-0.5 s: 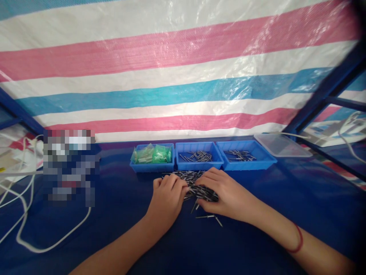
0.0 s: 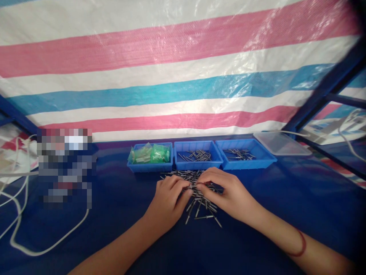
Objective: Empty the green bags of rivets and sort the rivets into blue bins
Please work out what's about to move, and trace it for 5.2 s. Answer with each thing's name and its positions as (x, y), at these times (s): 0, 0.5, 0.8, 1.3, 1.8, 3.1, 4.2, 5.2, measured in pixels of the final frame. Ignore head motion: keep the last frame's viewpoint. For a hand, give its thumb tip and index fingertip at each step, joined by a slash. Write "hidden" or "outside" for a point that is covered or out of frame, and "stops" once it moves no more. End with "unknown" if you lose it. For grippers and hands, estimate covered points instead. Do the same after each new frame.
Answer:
silver rivet: (193, 186) (193, 187) (192, 187) (229, 152) hidden hidden hidden hidden
left hand: (190, 191)/(191, 190) (190, 191)/(190, 190) (189, 190)/(188, 190) (182, 191)/(183, 184) (181, 188)/(181, 190) (188, 190)/(189, 190) (178, 189)/(182, 189) (188, 192)/(190, 187)
right hand: (200, 186)/(198, 189) (202, 186)/(198, 189) (201, 187)/(199, 190) (229, 155)/(231, 154) (199, 190)/(196, 187) (198, 189)/(198, 194) (227, 155)/(225, 151) (195, 193)/(193, 198)

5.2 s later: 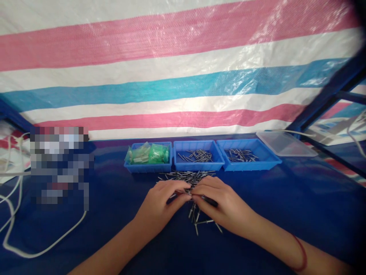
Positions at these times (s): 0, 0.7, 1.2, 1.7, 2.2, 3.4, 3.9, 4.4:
silver rivet: hidden hidden hidden hidden (187, 193) (189, 191) (223, 147) hidden
left hand: (187, 196)/(190, 190) (186, 193)/(188, 191) (186, 192)/(189, 192) (182, 203)/(182, 198) (183, 194)/(185, 198) (186, 194)/(188, 194) (191, 205)/(194, 203) (198, 228)/(198, 215)
right hand: (195, 197)/(192, 202) (195, 195)/(191, 201) (200, 193)/(198, 196) (242, 147)/(243, 143) (204, 189)/(200, 189) (200, 192)/(194, 193) (228, 157)/(225, 157) (215, 172)/(212, 169)

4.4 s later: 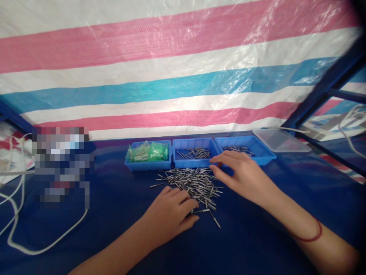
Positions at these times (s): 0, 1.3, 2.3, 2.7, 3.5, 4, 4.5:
silver rivet: hidden (193, 189) (191, 179) hidden hidden hidden hidden
left hand: (197, 221)/(198, 209) (192, 197)/(192, 193) (188, 194)/(186, 187) (189, 205)/(191, 198) (184, 188)/(187, 181) (187, 191)/(191, 188) (185, 187)/(186, 188)
right hand: (213, 168)/(210, 165) (197, 187)/(194, 190) (203, 179)/(197, 180) (235, 148)/(233, 143) (195, 185)/(193, 188) (196, 185)/(195, 188) (196, 187)/(192, 190)

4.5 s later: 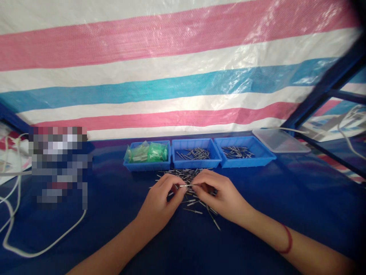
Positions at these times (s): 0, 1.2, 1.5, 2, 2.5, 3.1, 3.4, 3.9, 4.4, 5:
silver rivet: hidden hidden (190, 194) (189, 191) (190, 186) hidden hidden hidden hidden hidden
left hand: (184, 188)/(185, 189) (186, 199)/(190, 195) (189, 195)/(183, 173) (187, 191)/(188, 193) (185, 190)/(188, 189) (191, 206)/(192, 202) (190, 204)/(189, 203) (187, 193)/(186, 196) (186, 192)/(186, 187) (188, 191)/(189, 192)
right hand: (195, 189)/(192, 191) (196, 196)/(194, 195) (193, 196)/(192, 201) (192, 196)/(188, 199) (196, 190)/(192, 191) (241, 143)/(240, 145) (233, 149)/(233, 145) (194, 197)/(193, 200) (194, 194)/(191, 199) (193, 194)/(192, 202)

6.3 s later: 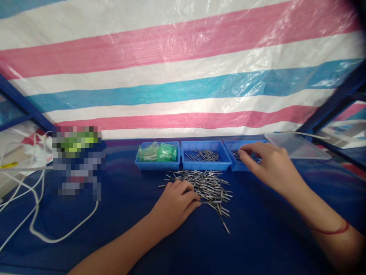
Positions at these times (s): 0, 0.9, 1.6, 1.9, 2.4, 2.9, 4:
silver rivet: hidden (202, 191) (197, 187) (211, 166) hidden hidden hidden
pile of silver rivets: (206, 188) (206, 188) (206, 188) (206, 188) (205, 187) (202, 188) (198, 184)
left hand: (200, 203)/(200, 202) (202, 194)/(202, 196) (195, 189)/(195, 189) (199, 196)/(200, 192) (214, 224)/(219, 203) (199, 203)/(192, 178) (210, 221)/(206, 212)
right hand: (241, 154)/(239, 154) (206, 188)/(205, 191) (205, 191)/(202, 193) (221, 171)/(217, 172) (242, 154)/(241, 152) (221, 207)/(209, 187) (208, 193)/(203, 185)

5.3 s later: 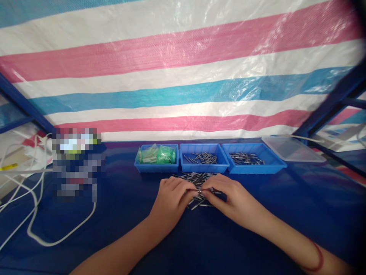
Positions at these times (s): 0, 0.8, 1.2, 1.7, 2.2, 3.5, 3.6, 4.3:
silver rivet: (199, 191) (197, 191) (198, 189) (215, 170) (239, 153) hidden hidden hidden
silver rivet: hidden hidden hidden hidden hidden (199, 190) (206, 179) hidden
left hand: (196, 193)/(195, 193) (193, 190)/(195, 189) (191, 189)/(194, 189) (196, 198)/(197, 185) (199, 203)/(200, 205) (196, 195)/(196, 191) (198, 199)/(198, 191) (200, 207)/(207, 204)
right hand: (205, 192)/(202, 197) (200, 194)/(198, 199) (203, 192)/(203, 195) (222, 171)/(220, 172) (241, 154)/(238, 154) (210, 190)/(203, 192) (219, 180)/(213, 181) (244, 158)/(242, 154)

